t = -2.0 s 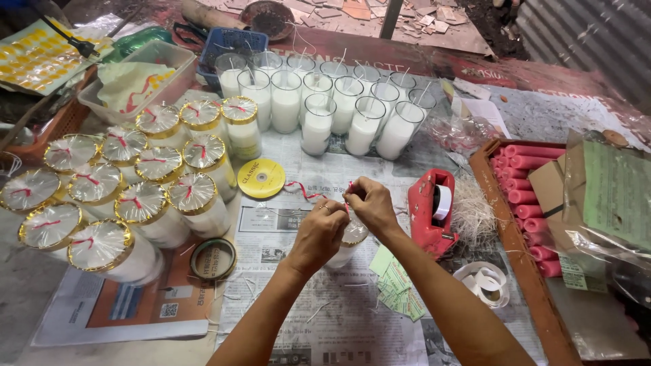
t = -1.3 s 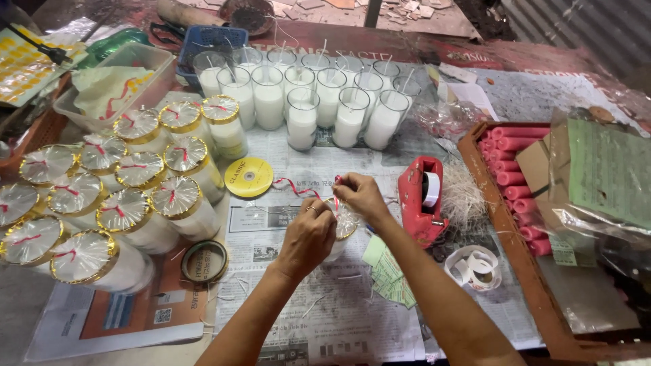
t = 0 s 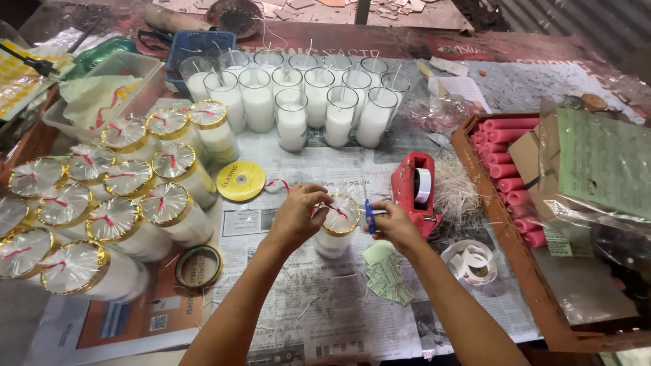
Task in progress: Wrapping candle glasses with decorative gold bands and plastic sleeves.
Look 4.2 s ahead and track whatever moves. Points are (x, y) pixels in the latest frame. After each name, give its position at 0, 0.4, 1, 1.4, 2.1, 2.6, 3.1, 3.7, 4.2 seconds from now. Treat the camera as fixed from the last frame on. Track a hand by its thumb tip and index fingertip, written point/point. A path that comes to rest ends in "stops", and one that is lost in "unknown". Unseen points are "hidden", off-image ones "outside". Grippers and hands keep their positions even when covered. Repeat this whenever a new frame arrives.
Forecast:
blue-handled scissors: (369, 211) (372, 260) (348, 249) (344, 246) (333, 233) (331, 231) (332, 229) (381, 238) (400, 239)
thin red ribbon: (283, 186) (283, 189) (285, 190) (286, 189) (282, 190) (284, 189) (285, 190) (286, 203) (286, 203)
left hand: (325, 210)/(331, 207) (323, 205)/(321, 207) (319, 202)/(314, 212) (319, 204)/(313, 215) (318, 205)/(315, 216) (317, 209)/(314, 218) (318, 209)/(315, 219) (278, 195)/(263, 174) (353, 203)/(346, 195)
right hand: (368, 218)/(371, 207) (388, 269)/(364, 259) (359, 260)/(348, 261) (355, 254)/(343, 258) (340, 239)/(332, 241) (339, 237)/(331, 241) (342, 235)/(328, 238) (391, 252)/(373, 243) (405, 248)/(392, 240)

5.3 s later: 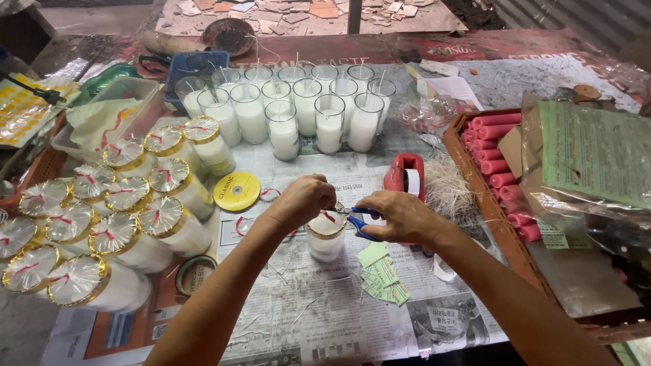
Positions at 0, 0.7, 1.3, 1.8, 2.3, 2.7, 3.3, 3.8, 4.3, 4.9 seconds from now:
wrapped candle glass with gold band: (325, 233) (325, 233) (325, 233) (325, 233) (325, 233) (325, 233) (325, 233) (321, 228) (324, 228) (314, 216)
blue-handled scissors: (354, 217) (352, 216) (352, 213) (348, 217) (349, 209) (359, 189) (360, 214) stops
yellow ribbon spool: (236, 190) (236, 190) (236, 190) (236, 190) (236, 190) (236, 190) (236, 190) (236, 190) (264, 174) (258, 170)
thin red ribbon: (254, 211) (254, 211) (254, 211) (254, 211) (254, 211) (254, 211) (254, 211) (254, 211) (284, 206) (281, 203)
left hand: (333, 203)/(330, 206) (332, 203)/(330, 205) (336, 202)/(334, 204) (338, 200)/(335, 202) (337, 197)/(334, 201) (327, 191)/(327, 185) (223, 365)/(234, 365) (248, 311)/(248, 310) (274, 198)/(265, 191) (330, 236)/(298, 190)
right hand: (360, 229)/(353, 208) (358, 228)/(351, 205) (358, 224)/(350, 206) (353, 226)/(348, 205) (355, 221)/(348, 204) (367, 204)/(360, 191) (370, 222)/(366, 224) (316, 246)/(335, 189) (313, 247)/(340, 194) (339, 289)/(356, 256)

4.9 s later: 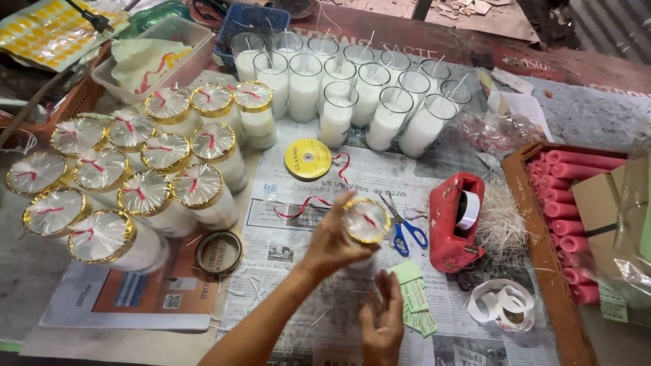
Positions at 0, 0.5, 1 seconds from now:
wrapped candle glass with gold band: (363, 224) (265, 121) (257, 137)
left hand: (376, 250)/(352, 191) (281, 135)/(254, 88) (273, 138)/(237, 98)
right hand: (368, 305)/(394, 274) (357, 327)/(363, 301) (355, 333)/(355, 312)

